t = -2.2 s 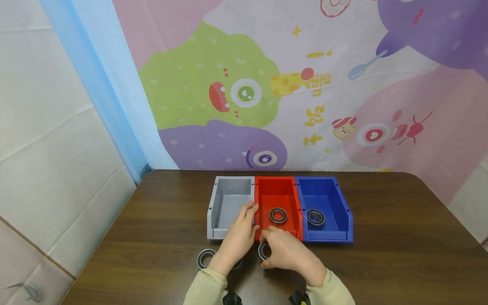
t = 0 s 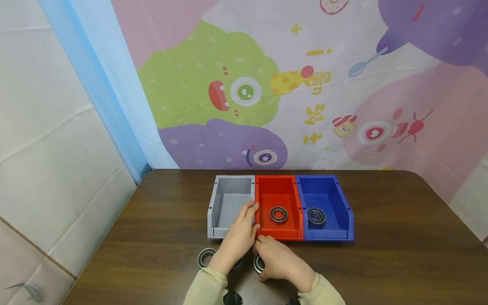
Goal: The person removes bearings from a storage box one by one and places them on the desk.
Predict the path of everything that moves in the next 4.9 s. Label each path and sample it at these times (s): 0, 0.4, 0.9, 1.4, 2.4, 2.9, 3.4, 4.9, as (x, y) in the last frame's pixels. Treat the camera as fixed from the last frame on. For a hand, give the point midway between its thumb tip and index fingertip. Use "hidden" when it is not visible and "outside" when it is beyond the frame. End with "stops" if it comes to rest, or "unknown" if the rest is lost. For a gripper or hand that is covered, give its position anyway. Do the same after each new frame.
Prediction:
right hand: (255, 263) (255, 263) (254, 264) (253, 257) (266, 217) (264, 210) (265, 209) (265, 213)

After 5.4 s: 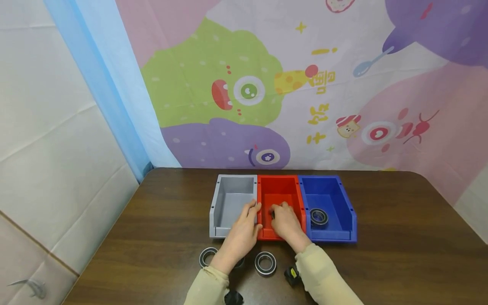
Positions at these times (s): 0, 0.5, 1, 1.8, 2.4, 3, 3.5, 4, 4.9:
steel ball bearing with black seal: (278, 213) (278, 212) (278, 212) (278, 210) (277, 214) (279, 218) (279, 223) (283, 225) (283, 239)
right hand: (268, 213) (267, 210) (267, 208) (265, 204) (266, 207) (266, 210) (267, 218) (270, 223) (272, 238)

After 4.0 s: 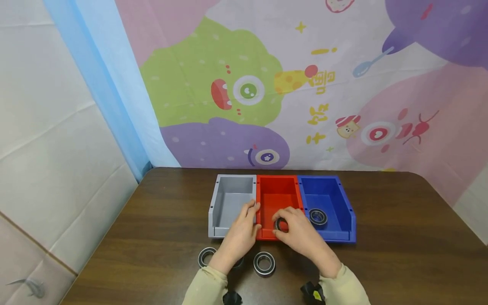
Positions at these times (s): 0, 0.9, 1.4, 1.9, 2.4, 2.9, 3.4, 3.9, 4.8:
steel ball bearing with black seal: (282, 225) (282, 239) (284, 245) (284, 251) (285, 257) (283, 257) (281, 260) stops
right hand: (269, 223) (270, 238) (272, 245) (272, 251) (272, 256) stops

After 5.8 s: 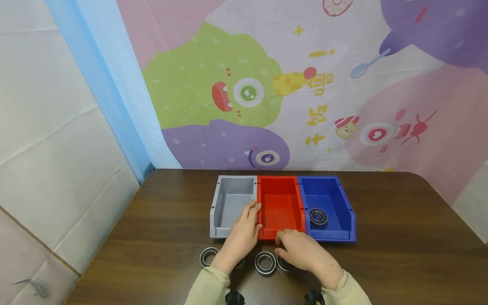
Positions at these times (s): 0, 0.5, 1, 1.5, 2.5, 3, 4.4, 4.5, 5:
left hand: (257, 211) (257, 210) (268, 215) (287, 226) (291, 231) stops
right hand: (273, 245) (284, 228) (302, 210) (312, 206) (306, 210) stops

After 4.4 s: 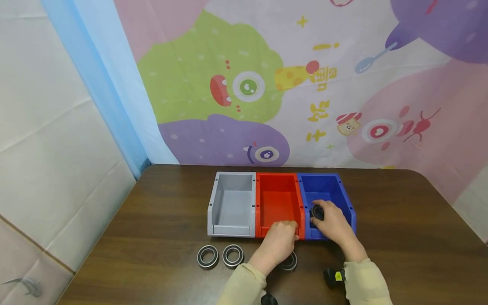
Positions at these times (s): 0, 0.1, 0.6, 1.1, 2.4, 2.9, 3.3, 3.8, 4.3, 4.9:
steel ball bearing with black seal: (318, 213) (319, 212) (321, 213) (320, 218) (318, 232) (318, 241) (316, 248) (315, 255) (313, 260) (313, 262)
right hand: (307, 207) (307, 207) (307, 209) (307, 215) (305, 231) (306, 240) (305, 246) (305, 254) (304, 258) (303, 260)

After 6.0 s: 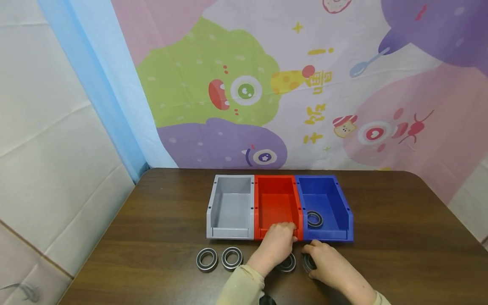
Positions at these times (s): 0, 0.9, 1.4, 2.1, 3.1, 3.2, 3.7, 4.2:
right hand: (302, 260) (309, 240) (317, 219) (316, 212) (303, 212) stops

